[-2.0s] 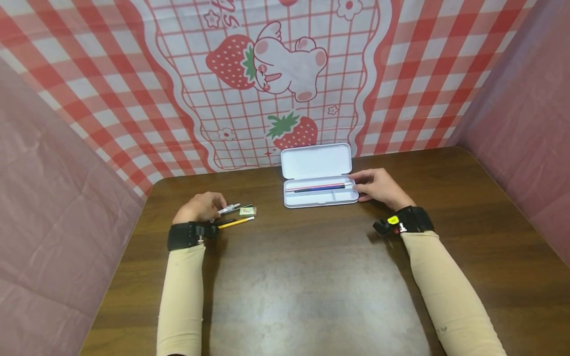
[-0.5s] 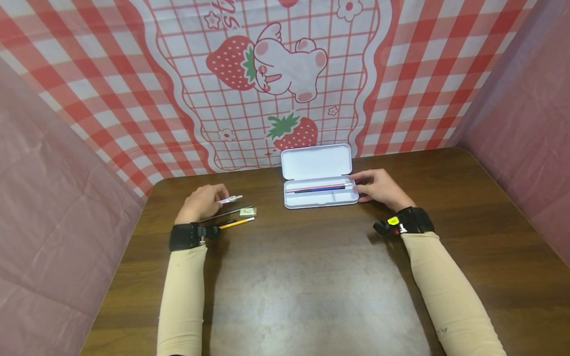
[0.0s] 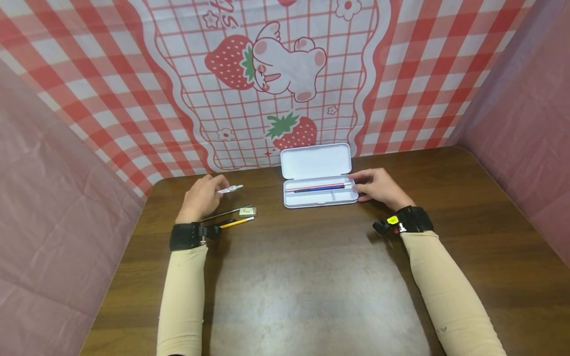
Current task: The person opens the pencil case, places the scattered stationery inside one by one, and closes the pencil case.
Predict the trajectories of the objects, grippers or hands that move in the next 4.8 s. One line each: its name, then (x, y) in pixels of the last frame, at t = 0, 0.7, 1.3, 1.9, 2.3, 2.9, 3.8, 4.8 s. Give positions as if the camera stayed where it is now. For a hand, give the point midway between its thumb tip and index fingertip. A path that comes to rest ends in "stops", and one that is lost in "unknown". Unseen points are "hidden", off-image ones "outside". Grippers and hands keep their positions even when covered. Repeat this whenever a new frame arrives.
white pen: (224, 191) (221, 176) (220, 171) (229, 175) (234, 171) (246, 172) (267, 173) (287, 173)
left hand: (230, 190) (228, 176) (227, 171) (235, 173) (240, 170) (253, 171) (275, 172) (295, 172)

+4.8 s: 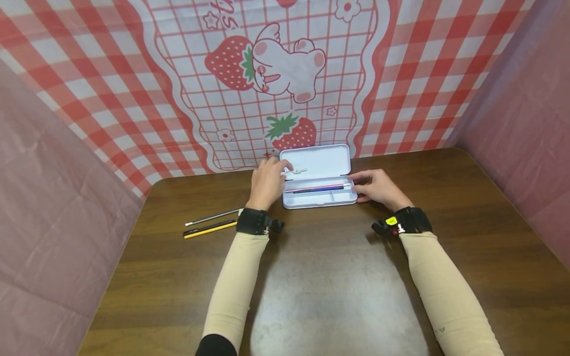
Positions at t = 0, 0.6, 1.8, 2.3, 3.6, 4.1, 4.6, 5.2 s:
white pen: (287, 174) (300, 176) (309, 183) stops
left hand: (294, 172) (306, 174) (317, 182) stops

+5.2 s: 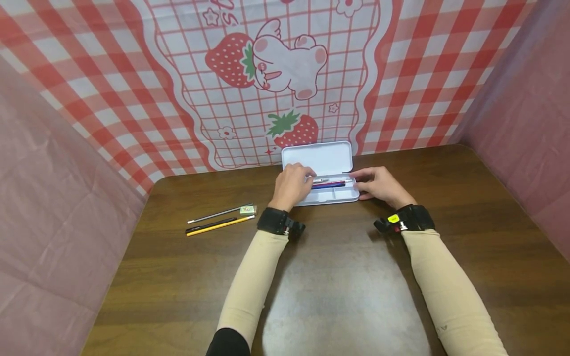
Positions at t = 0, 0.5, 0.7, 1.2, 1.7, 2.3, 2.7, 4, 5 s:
left hand: (318, 177) (315, 177) (312, 178) (303, 181) (296, 184) (287, 188) (279, 188) (245, 193) (238, 209)

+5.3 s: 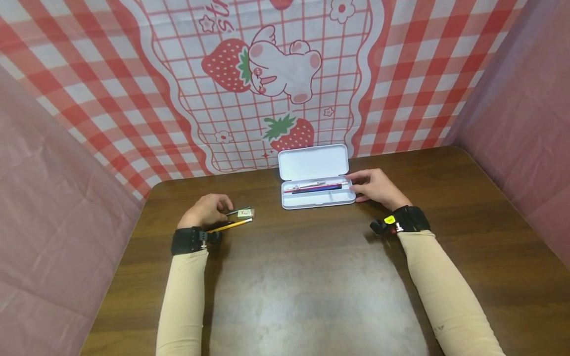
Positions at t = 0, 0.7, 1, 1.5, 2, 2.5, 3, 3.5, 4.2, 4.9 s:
silver-gray pencil: (227, 214) (220, 215) (219, 215) (217, 214) (215, 202) (210, 187) (212, 190) (213, 187) (218, 182) (237, 183)
left hand: (235, 214) (234, 213) (234, 213) (234, 209) (230, 196) (225, 182) (228, 183) (228, 181) (235, 176) (255, 177)

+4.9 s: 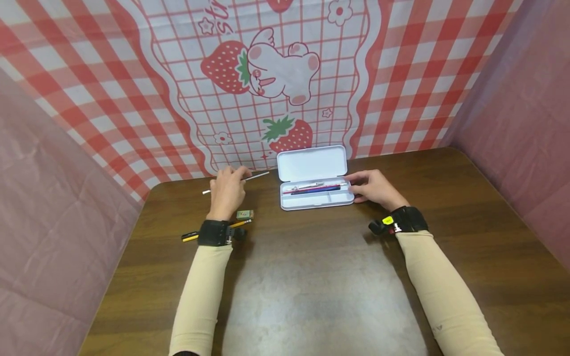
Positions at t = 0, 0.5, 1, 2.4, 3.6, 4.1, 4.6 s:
silver-gray pencil: (236, 183) (253, 182) (270, 181) (309, 185) (317, 188) stops
left hand: (254, 178) (271, 178) (287, 179) (326, 183) (329, 185) (328, 188) (326, 189)

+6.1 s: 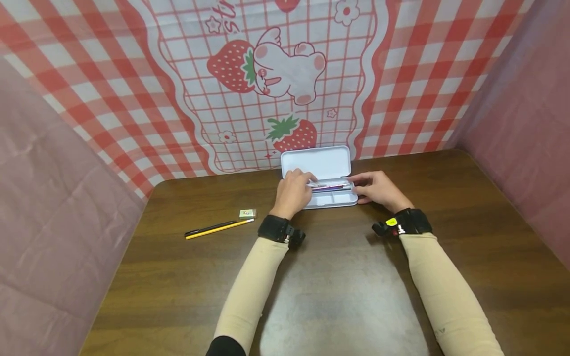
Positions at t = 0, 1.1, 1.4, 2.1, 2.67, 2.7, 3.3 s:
left hand: (316, 184) (282, 189) (271, 188) (266, 210) (262, 212) (262, 212) unknown

